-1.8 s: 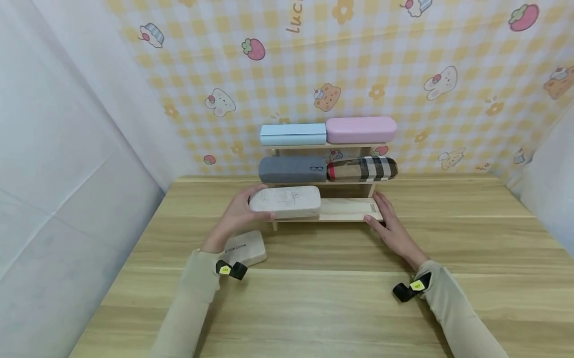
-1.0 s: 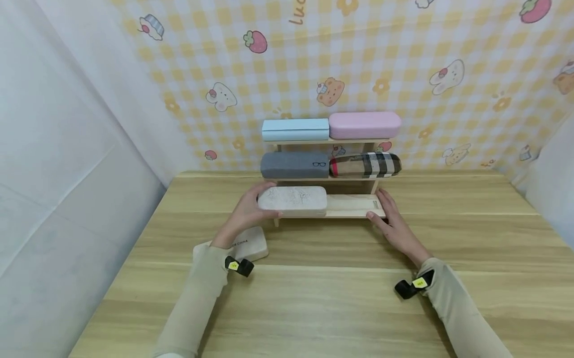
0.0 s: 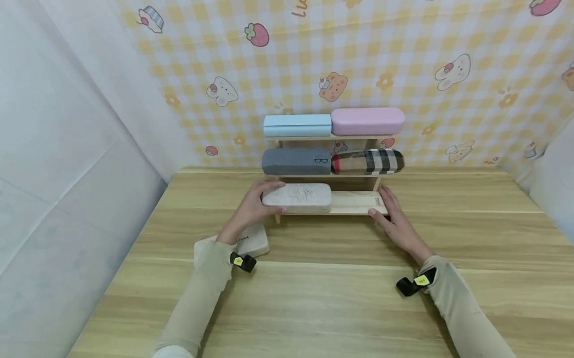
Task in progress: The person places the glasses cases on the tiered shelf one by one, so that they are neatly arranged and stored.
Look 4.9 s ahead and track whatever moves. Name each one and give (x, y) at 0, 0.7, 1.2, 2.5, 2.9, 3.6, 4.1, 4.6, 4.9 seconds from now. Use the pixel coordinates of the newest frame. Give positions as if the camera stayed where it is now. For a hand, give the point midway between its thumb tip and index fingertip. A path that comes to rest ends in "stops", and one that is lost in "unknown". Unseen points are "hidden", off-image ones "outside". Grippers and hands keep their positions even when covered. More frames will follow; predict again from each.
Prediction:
beige glasses case with printed text: (244, 241) (244, 241) (244, 241) (244, 241) (231, 245) stops
left hand: (282, 197) (282, 196) (275, 194) (203, 234) (216, 249) stops

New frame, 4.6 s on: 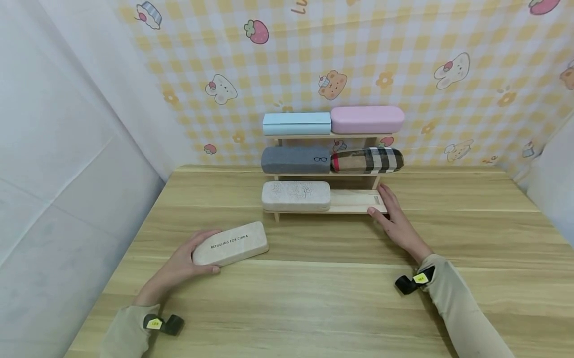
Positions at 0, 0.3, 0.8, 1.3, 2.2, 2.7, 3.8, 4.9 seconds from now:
beige glasses case with printed text: (231, 245) (230, 245) (231, 244) (232, 242) (257, 225) (285, 210) (354, 198) (371, 197)
left hand: (216, 253) (216, 252) (215, 252) (216, 248) (240, 231) (266, 215) (335, 202) (355, 199)

